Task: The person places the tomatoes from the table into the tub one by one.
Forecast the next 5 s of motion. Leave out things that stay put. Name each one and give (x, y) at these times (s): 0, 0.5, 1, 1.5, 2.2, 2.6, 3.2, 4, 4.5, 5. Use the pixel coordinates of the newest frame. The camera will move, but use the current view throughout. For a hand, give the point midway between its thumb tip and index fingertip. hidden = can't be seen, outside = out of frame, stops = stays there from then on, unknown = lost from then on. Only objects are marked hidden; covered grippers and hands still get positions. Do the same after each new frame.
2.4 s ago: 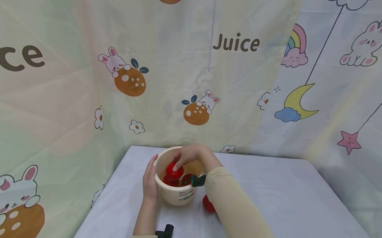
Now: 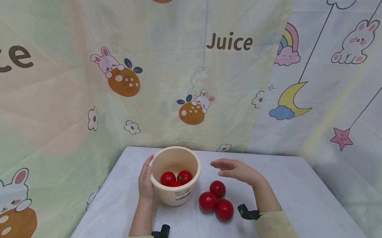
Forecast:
red tomato: (217, 189) (217, 189) (217, 189) (218, 189) (218, 189) (218, 189) (219, 185) (222, 175) (221, 165) (220, 157)
right hand: (216, 170) (220, 181) (221, 187) (221, 189) (221, 189) (221, 189) (222, 184) (225, 174) (225, 164) (223, 155)

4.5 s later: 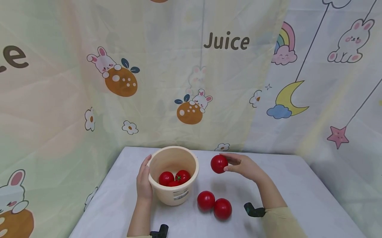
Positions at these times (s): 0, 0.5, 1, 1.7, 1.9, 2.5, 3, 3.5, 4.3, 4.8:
red tomato: (219, 164) (218, 156) (210, 154) (197, 155) (193, 156) (183, 159) (179, 162) (176, 168) (170, 170) (168, 176)
right hand: (223, 163) (221, 154) (214, 151) (199, 152) (195, 153) (185, 157) (180, 160) (176, 164) (170, 166) (170, 165)

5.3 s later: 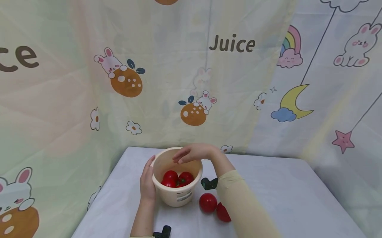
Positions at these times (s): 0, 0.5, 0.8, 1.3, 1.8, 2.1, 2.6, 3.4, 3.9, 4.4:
red tomato: (223, 212) (223, 212) (223, 212) (223, 212) (223, 212) (223, 212) (228, 213) (228, 212) (229, 211) (230, 207)
right hand: (176, 163) (194, 161) (204, 164) (221, 182) (227, 202) (227, 207) (227, 208) (227, 209) (228, 208) (230, 203)

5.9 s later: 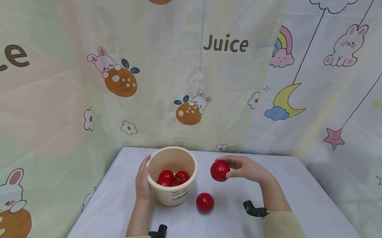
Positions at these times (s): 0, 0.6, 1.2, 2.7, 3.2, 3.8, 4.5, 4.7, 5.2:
red tomato: (220, 171) (211, 161) (195, 159) (168, 170) (176, 176) stops
right hand: (222, 169) (213, 159) (196, 157) (168, 167) (165, 170) (170, 165) (201, 162) (207, 167) (209, 184)

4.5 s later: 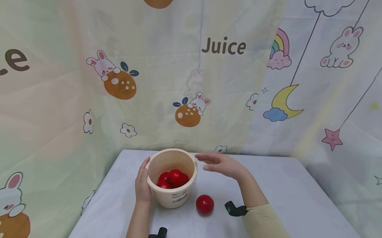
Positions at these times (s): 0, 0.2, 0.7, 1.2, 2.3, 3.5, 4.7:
red tomato: (205, 204) (205, 204) (205, 204) (205, 204) (205, 204) (208, 187) (205, 153)
right hand: (200, 163) (206, 168) (209, 185) (208, 196) (206, 203) (210, 185) (207, 152)

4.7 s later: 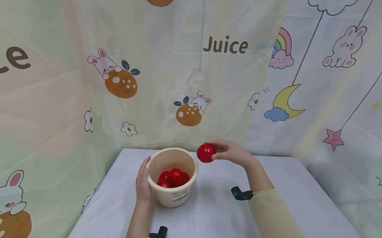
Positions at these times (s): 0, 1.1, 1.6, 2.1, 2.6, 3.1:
red tomato: (207, 153) (189, 161) (181, 161) (173, 166) (168, 180) (168, 180)
right hand: (208, 152) (189, 158) (181, 156) (173, 162) (168, 165) (174, 162)

